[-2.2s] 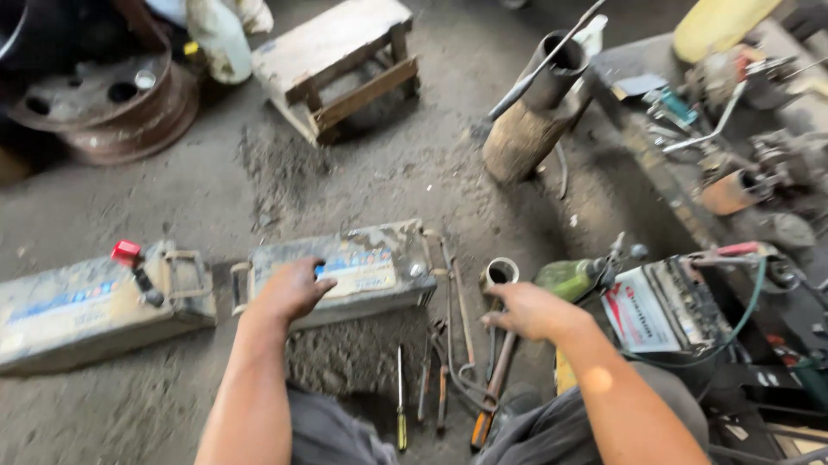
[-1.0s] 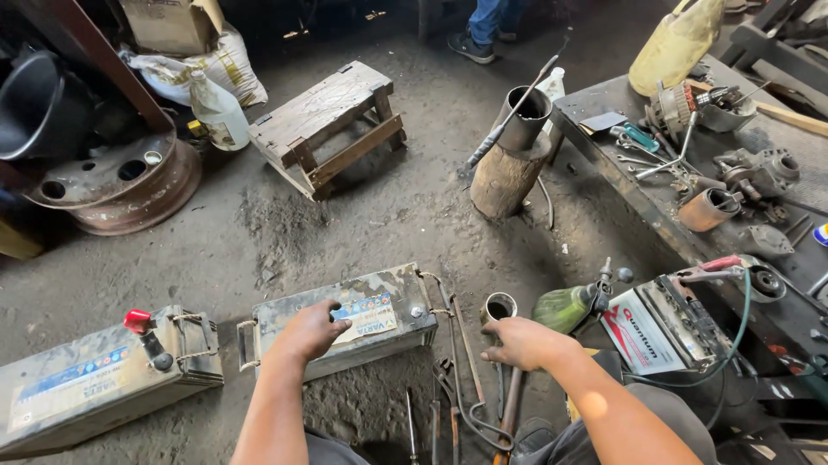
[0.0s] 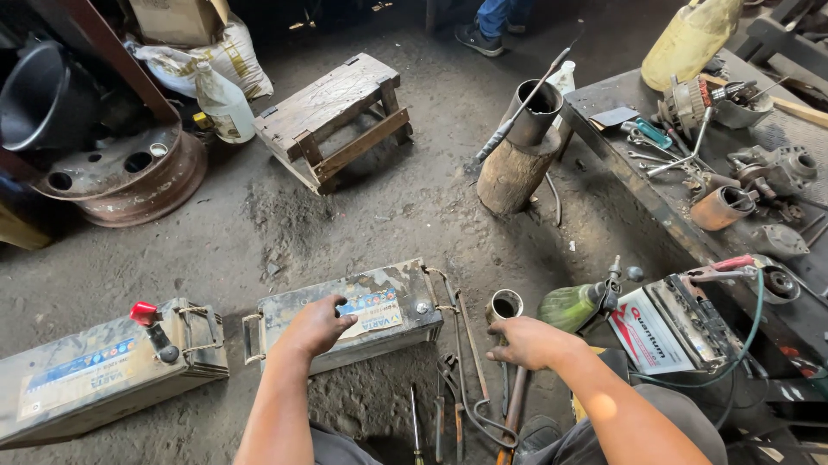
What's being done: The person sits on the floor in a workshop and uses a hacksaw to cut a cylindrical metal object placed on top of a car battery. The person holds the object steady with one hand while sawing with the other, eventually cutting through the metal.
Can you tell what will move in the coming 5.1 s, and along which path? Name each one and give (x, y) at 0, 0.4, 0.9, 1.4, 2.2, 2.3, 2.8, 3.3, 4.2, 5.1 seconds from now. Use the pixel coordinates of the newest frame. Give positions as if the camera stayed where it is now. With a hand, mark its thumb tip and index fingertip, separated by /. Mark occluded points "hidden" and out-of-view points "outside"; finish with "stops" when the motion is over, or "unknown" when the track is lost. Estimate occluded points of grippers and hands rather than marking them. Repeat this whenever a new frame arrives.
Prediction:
left hand: (351, 318)/(343, 303) (353, 319)/(344, 303) (352, 319)/(344, 303) (352, 316)/(344, 301) (352, 317)/(344, 301) (352, 317)/(343, 302) (367, 302)/(361, 283) (364, 297)/(356, 280) (372, 311)/(362, 294) (373, 294)/(362, 283)
right hand: (491, 353)/(491, 338) (490, 353)/(492, 338) (489, 352)/(494, 338) (489, 352)/(493, 338) (491, 352)/(493, 337) (493, 349)/(495, 335) (534, 183)/(545, 161) outside (476, 391)/(468, 367) (464, 397)/(455, 373)

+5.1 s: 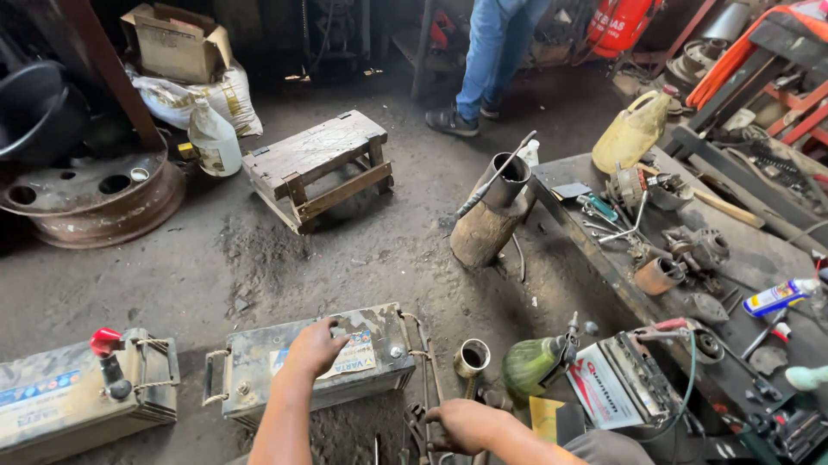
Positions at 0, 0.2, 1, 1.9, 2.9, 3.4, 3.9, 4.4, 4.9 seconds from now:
left hand: (348, 337)/(337, 327) (397, 348)/(386, 321) (385, 392)/(374, 366) (385, 392)/(372, 364) (384, 394)/(372, 368) (383, 394)/(371, 366) (383, 394)/(371, 364) (383, 394)/(370, 373) (380, 395)/(369, 372)
right hand: (431, 449)/(422, 424) (439, 462)/(438, 434) outside/(453, 454) outside/(448, 458) outside/(447, 457) outside/(446, 458) outside/(449, 460) stops

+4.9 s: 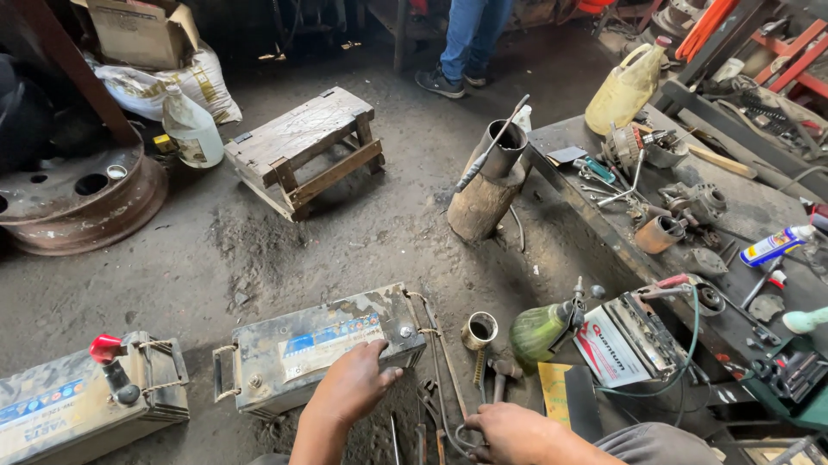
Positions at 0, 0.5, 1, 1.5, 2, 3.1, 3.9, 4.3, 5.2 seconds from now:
dark hollow metal cylinder: hidden hidden hidden hidden hidden hidden hidden outside (483, 364)
left hand: (399, 373)/(385, 351) (399, 373)/(384, 355) (402, 373)/(386, 356) (398, 374)/(383, 359) (397, 374)/(382, 358) (396, 364)/(377, 331) (395, 356)/(379, 326) (391, 353)/(377, 325) (476, 387)/(489, 384)
right hand: (475, 457)/(472, 434) (473, 458)/(469, 432) (475, 460)/(469, 434) (471, 457)/(469, 434) (473, 458)/(467, 433) (498, 314)/(513, 255) outside outside (472, 385)/(465, 346)

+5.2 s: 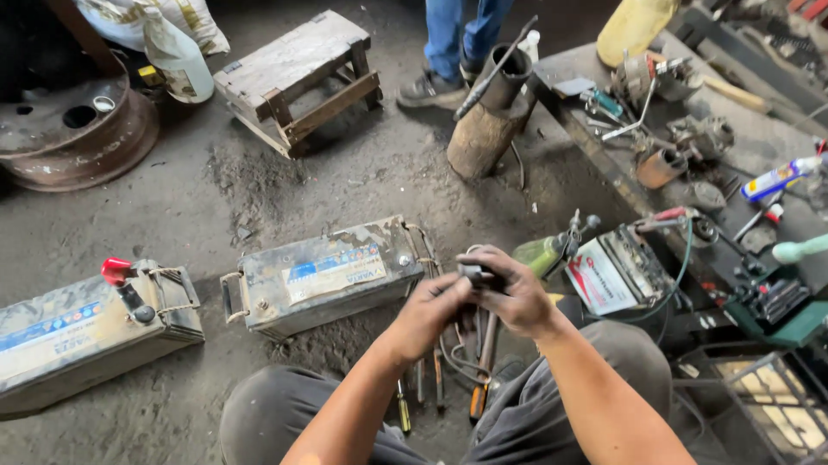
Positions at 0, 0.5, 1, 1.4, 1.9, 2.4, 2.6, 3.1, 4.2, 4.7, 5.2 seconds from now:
dark hollow metal cylinder: (476, 275) (470, 283) (451, 304) (460, 272) (463, 270) (459, 268) (466, 268) (457, 280) (415, 260) (409, 264) (407, 262)
left hand: (469, 295)/(481, 294) (458, 281)/(451, 249) (438, 253)/(421, 221) (423, 244)/(439, 246) (479, 300)/(467, 266) (465, 281)/(440, 278) (436, 265)/(428, 284) (439, 276)/(405, 231) (259, 229)/(216, 217) (298, 217)/(256, 202) (323, 213)/(286, 194)
right hand: (466, 294)/(460, 259) (458, 298)/(460, 269) (428, 325)/(434, 302) (466, 265)/(457, 269) (476, 258)/(459, 262) (471, 262)/(458, 260) (480, 261)/(465, 256) (446, 292)/(446, 266) (411, 268)/(413, 253) (407, 272)/(408, 255) (406, 271)/(404, 255)

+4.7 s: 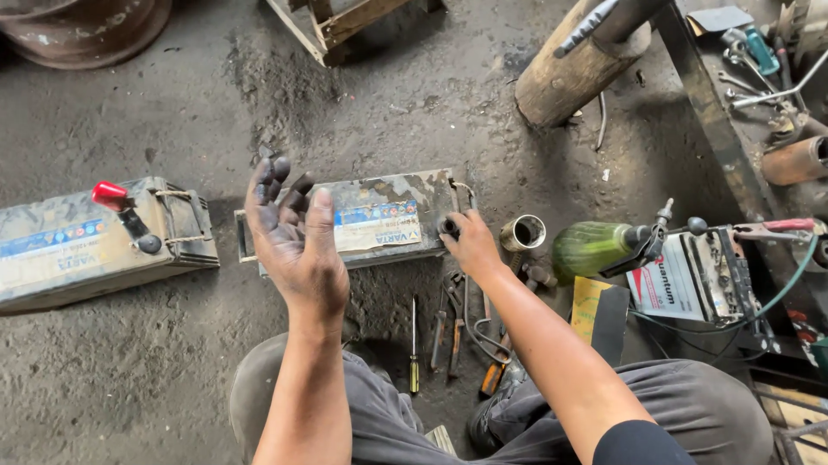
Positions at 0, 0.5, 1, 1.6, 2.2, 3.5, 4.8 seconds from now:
dark hollow metal cylinder: (449, 227) (447, 227) (454, 222) (387, 237) (361, 251) (346, 245) (340, 243)
hacksaw: (476, 294) (476, 294) (476, 294) (476, 294) (482, 280) (454, 225) (452, 234)
left hand: (322, 194)/(266, 166) (358, 190)/(309, 158) (415, 202)/(405, 178) (409, 245)/(390, 218) (372, 262)/(355, 229) (345, 261)/(333, 225) (342, 259)/(324, 222)
right hand: (444, 236)/(449, 217) (444, 237)/(445, 218) (445, 232)/(451, 212) (497, 337)/(504, 331) (470, 347)/(488, 319) (457, 296)/(452, 287) (456, 307)/(453, 292)

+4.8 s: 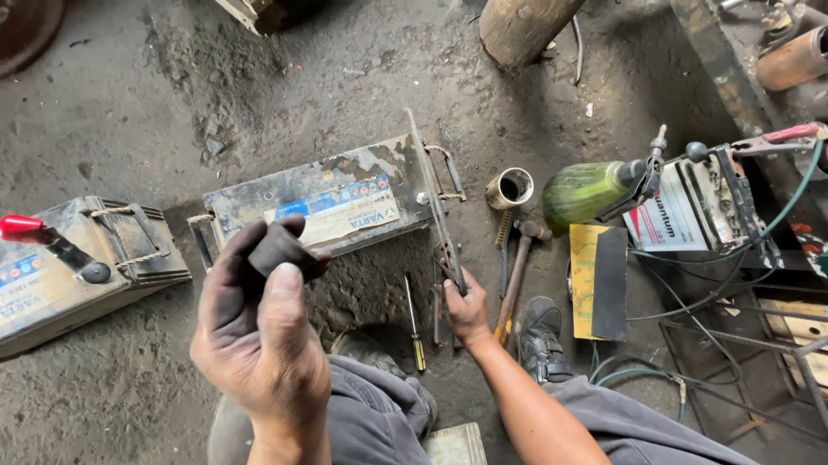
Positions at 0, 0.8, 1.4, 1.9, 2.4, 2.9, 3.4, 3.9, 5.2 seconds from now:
dark hollow metal cylinder: (282, 252) (296, 251) (296, 254) (249, 246) (205, 285) (191, 287) (171, 298) (175, 286) (214, 292)
hacksaw: (435, 203) (435, 209) (428, 195) (423, 209) (404, 173) (415, 218) (403, 177) (450, 174) (405, 171)
left hand: (285, 273)/(258, 228) (298, 276)/(272, 230) (295, 270)/(271, 229) (246, 266)/(227, 227) (201, 313)/(176, 262) (184, 319)/(160, 264) (162, 330)/(134, 282) (167, 323)/(136, 273) (201, 321)/(164, 270)
right hand: (450, 280)/(445, 265) (453, 284)/(447, 279) (435, 280)/(444, 247) (432, 283)/(442, 249) (434, 260)/(440, 223) (440, 283)/(447, 248) (434, 258)/(444, 220) (466, 253)/(476, 226) (428, 253)/(438, 219)

